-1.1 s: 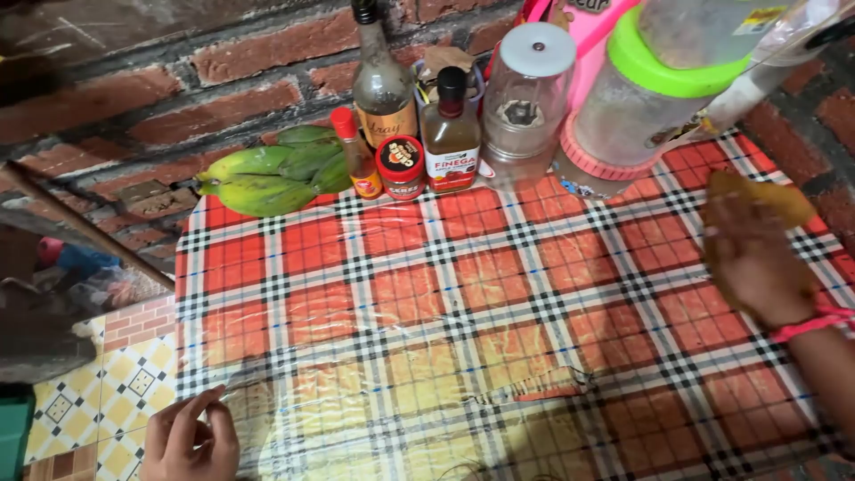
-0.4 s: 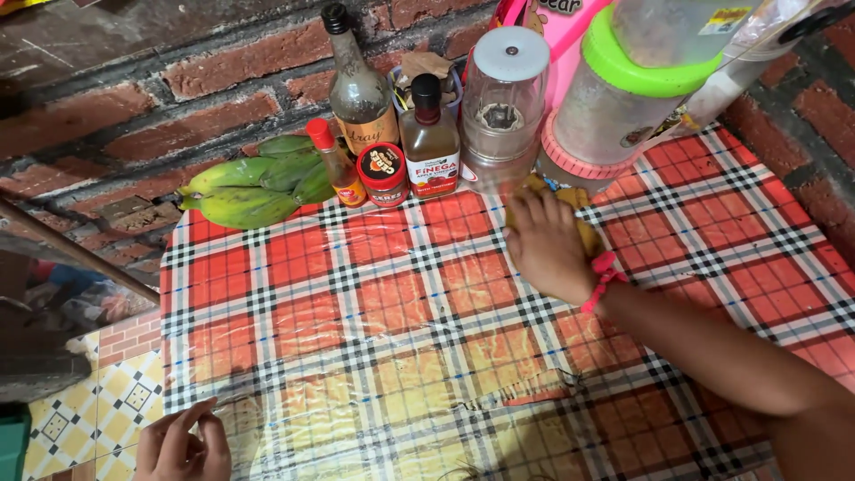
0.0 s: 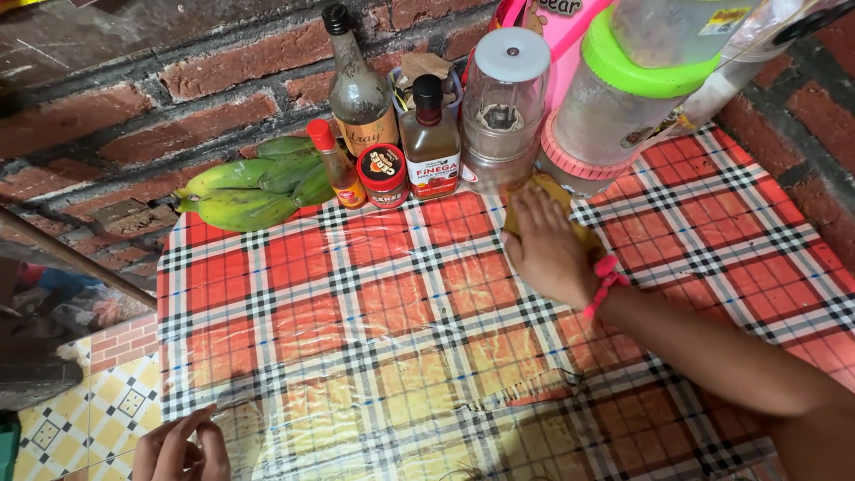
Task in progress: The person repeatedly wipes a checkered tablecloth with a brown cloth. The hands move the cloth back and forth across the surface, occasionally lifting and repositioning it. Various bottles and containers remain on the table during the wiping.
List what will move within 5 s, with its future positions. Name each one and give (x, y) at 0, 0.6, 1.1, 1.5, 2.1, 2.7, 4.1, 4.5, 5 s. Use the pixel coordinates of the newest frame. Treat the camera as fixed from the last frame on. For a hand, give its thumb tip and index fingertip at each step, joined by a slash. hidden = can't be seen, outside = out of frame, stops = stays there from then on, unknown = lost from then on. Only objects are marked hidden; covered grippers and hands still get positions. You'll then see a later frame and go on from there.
brown cloth: (550, 216) (503, 220) (468, 281) (355, 293) (461, 230) (483, 290) (421, 233) (625, 229) (728, 170)
left hand: (203, 424)/(216, 413) (195, 423)/(214, 415) (195, 419)/(214, 413) (196, 419)/(214, 412) (192, 423)/(212, 416) stops
right hand: (502, 236)/(509, 200) (452, 234)/(455, 197) (437, 324)/(410, 294) (330, 352)/(307, 328) (423, 251)/(408, 223) (466, 342)/(429, 321) (392, 271)/(373, 241) (593, 255)/(571, 231) (681, 173)/(676, 146)

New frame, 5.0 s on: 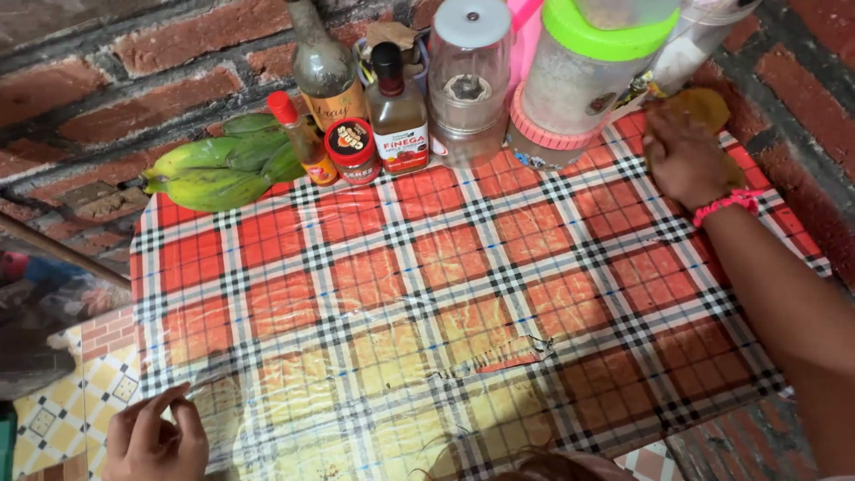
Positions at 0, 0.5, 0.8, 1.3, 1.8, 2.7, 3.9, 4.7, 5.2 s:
brown cloth: (695, 134) (649, 179) (540, 209) (276, 311) (165, 243) (257, 264) (308, 240) (467, 208) (322, 215)
right hand: (648, 138)/(645, 112) (607, 183)/(598, 171) (485, 230)/(486, 194) (265, 374)/(224, 351) (144, 278)/(113, 264) (243, 313)/(208, 303) (283, 286)/(263, 265) (431, 245)/(411, 221) (289, 250)/(269, 231)

